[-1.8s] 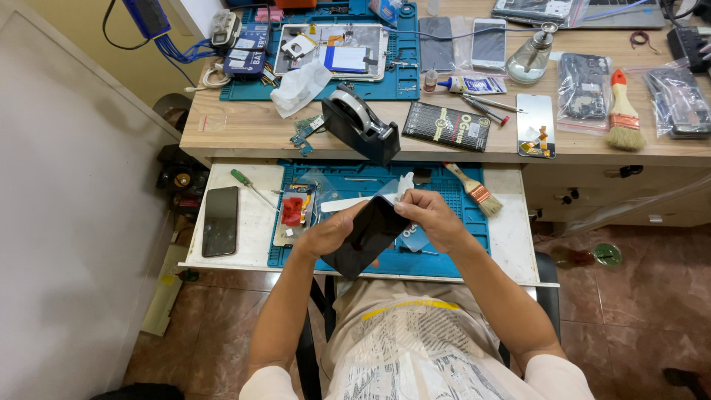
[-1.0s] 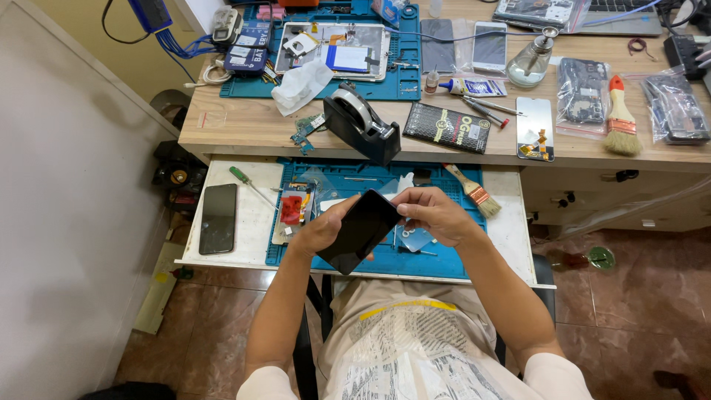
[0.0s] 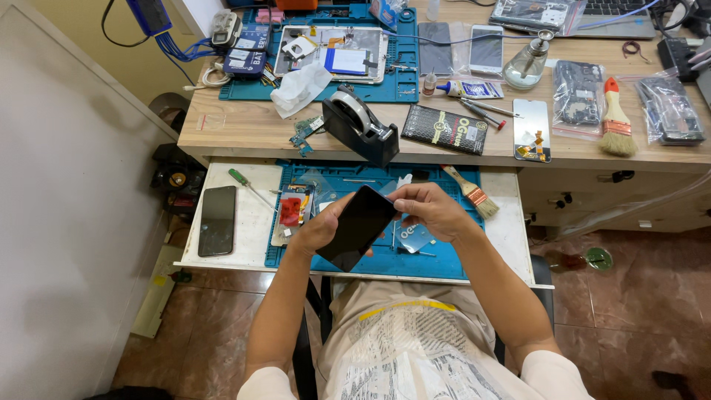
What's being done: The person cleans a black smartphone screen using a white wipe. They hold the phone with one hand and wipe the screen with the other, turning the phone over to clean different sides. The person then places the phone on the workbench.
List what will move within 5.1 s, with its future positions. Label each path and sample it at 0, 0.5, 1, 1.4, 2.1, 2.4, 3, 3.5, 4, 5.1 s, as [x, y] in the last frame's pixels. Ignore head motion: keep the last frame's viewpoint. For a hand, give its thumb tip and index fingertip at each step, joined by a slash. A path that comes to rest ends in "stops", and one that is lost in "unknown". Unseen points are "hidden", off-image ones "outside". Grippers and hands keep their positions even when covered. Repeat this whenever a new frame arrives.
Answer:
black smartphone: [358, 228] [364, 236] [354, 226] [359, 226] [372, 238] [362, 232] [370, 233] [372, 238] [366, 233] [365, 237]
left hand: [328, 222]/[379, 208] [349, 242]/[391, 218] [307, 222]/[372, 205] [324, 234]/[380, 205] [357, 258]/[397, 220] [328, 239]/[386, 214] [356, 258]/[392, 214] [365, 268]/[397, 223] [343, 259]/[390, 213] [322, 252]/[386, 220]
right hand: [395, 210]/[387, 208] [378, 194]/[399, 220] [409, 185]/[415, 215] [399, 206]/[392, 205] [387, 195]/[406, 220] [415, 175]/[422, 211] [397, 206]/[399, 213] [383, 201]/[384, 209] [394, 212]/[383, 200] [413, 175]/[406, 194]

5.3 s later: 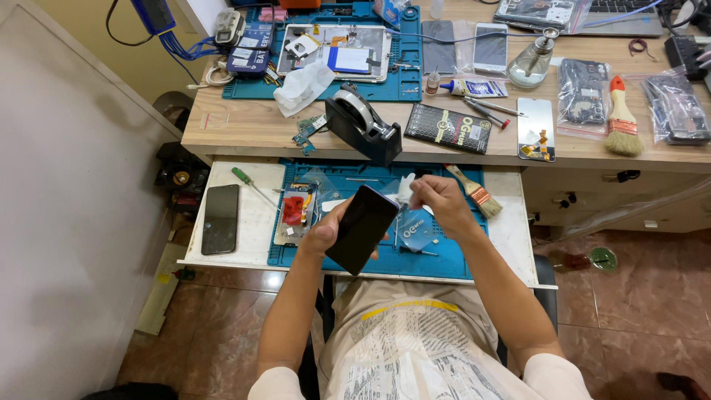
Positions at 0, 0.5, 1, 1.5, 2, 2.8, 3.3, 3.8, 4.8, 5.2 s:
black smartphone: [361, 230] [368, 232] [371, 233] [370, 217] [373, 222] [373, 225] [367, 225] [368, 226] [364, 225] [367, 231]
left hand: [309, 240]/[378, 215] [340, 261]/[389, 214] [347, 227]/[389, 208] [319, 199]/[372, 187] [325, 199]/[382, 196] [323, 204]/[380, 201] [315, 204]/[370, 196] [319, 206]/[374, 201] [314, 215]/[365, 197] [314, 215]/[370, 199]
right hand: [413, 187]/[412, 209] [398, 206]/[400, 212] [400, 168]/[397, 181] [395, 197]/[390, 168] [396, 178]/[387, 179] [391, 187]/[386, 184] [383, 230]/[383, 182] [385, 212]/[383, 186] [407, 212]/[383, 210] [411, 188]/[388, 173]

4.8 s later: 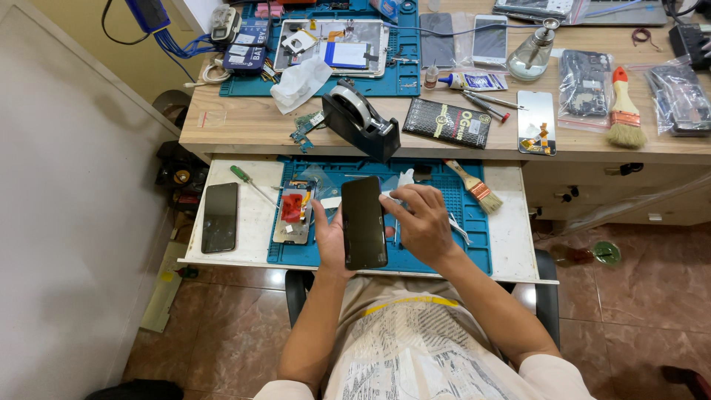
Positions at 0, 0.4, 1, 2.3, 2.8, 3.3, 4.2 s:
black smartphone: [363, 222] [366, 229] [341, 203] [341, 211] [346, 216] [346, 224] [357, 225]
left hand: [312, 213]/[364, 194] [312, 213]/[368, 196] [290, 200]/[336, 181] [286, 203]/[335, 184] [294, 205]/[349, 191] [288, 210]/[345, 193] [310, 225]/[350, 198]
right hand: [406, 209]/[381, 207] [410, 185]/[387, 169] [384, 126]/[382, 127] [404, 136]/[405, 138] [386, 174]/[379, 167] [377, 192]/[367, 159] [378, 197]/[368, 180]

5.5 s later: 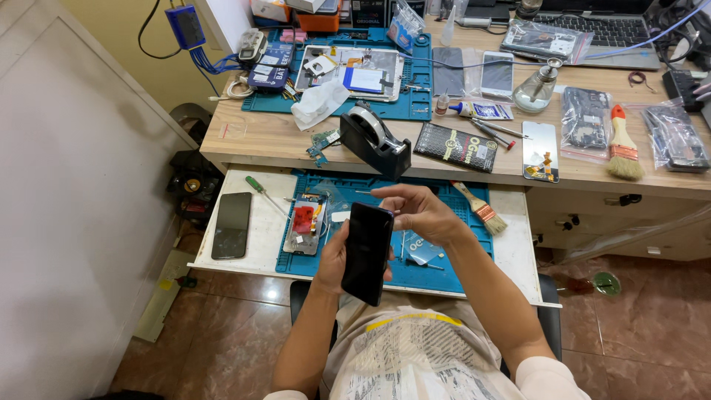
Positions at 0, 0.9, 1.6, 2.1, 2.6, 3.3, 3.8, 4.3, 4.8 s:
black smartphone: [367, 253] [372, 253] [327, 207] [325, 183] [329, 186] [333, 185] [346, 191] stops
left hand: [347, 228]/[382, 232] [333, 215]/[386, 224] [291, 209]/[320, 184] [296, 184]/[322, 160] [299, 186]/[325, 163] [305, 179]/[334, 159] [319, 179]/[352, 166] [320, 177]/[357, 164] [321, 179]/[361, 166]
right hand: [389, 234]/[374, 201] [408, 256]/[393, 175] [414, 153]/[414, 142] [392, 149]/[394, 151] [403, 154]/[405, 158] [420, 161]/[421, 159] [391, 227]/[374, 197] [387, 228]/[382, 213] [386, 226]/[381, 212]

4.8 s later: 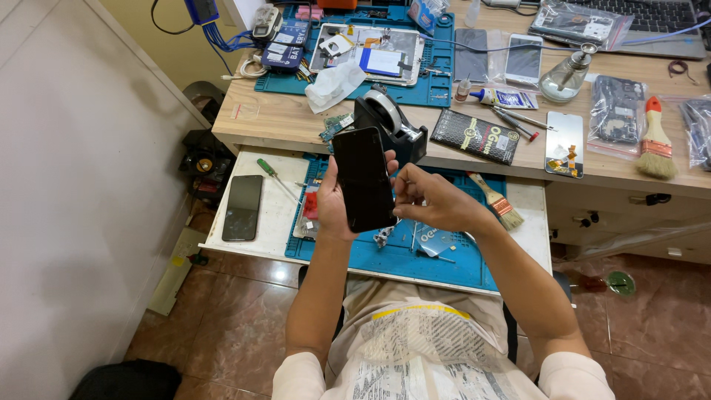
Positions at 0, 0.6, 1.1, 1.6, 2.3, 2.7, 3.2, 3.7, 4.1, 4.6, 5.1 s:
black smartphone: [363, 180] [360, 189] [364, 197] [371, 204] [377, 197] [385, 196] [398, 193] [400, 201] [402, 200] [409, 197] [412, 202]
left hand: [334, 163]/[375, 152] [319, 164]/[374, 160] [330, 167]/[375, 168] [347, 175]/[386, 175] [320, 185]/[392, 172] [319, 180]/[391, 154] [368, 165]/[417, 170] [351, 170]/[427, 186] [354, 168]/[429, 181] [365, 168]/[436, 169] [364, 172]/[427, 179]
right hand: [399, 214]/[394, 200] [393, 226]/[386, 226] [394, 238]/[392, 233] [374, 238]/[376, 238] [387, 256]/[421, 214] [389, 256]/[427, 216] [406, 267]/[431, 223] [409, 261]/[430, 229] [409, 260]/[430, 230] [412, 264]/[437, 229] [419, 256]/[444, 228]

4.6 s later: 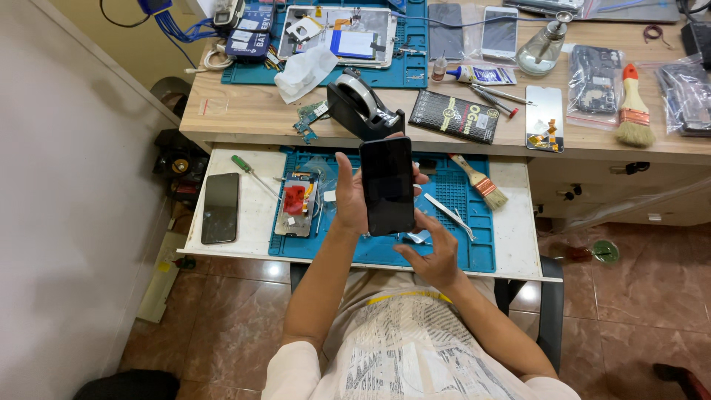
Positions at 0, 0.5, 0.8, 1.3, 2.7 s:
black smartphone: [388, 186] [392, 190] [393, 190] [427, 192] [453, 112]
left hand: [338, 158]/[413, 154] [340, 163]/[405, 166] [340, 163]/[399, 145] [369, 170]/[405, 144] [373, 193]/[390, 176]
right hand: [397, 253]/[420, 216] [404, 245]/[427, 214] [408, 249]/[421, 209] [455, 233]/[411, 217] [473, 151]/[482, 73]

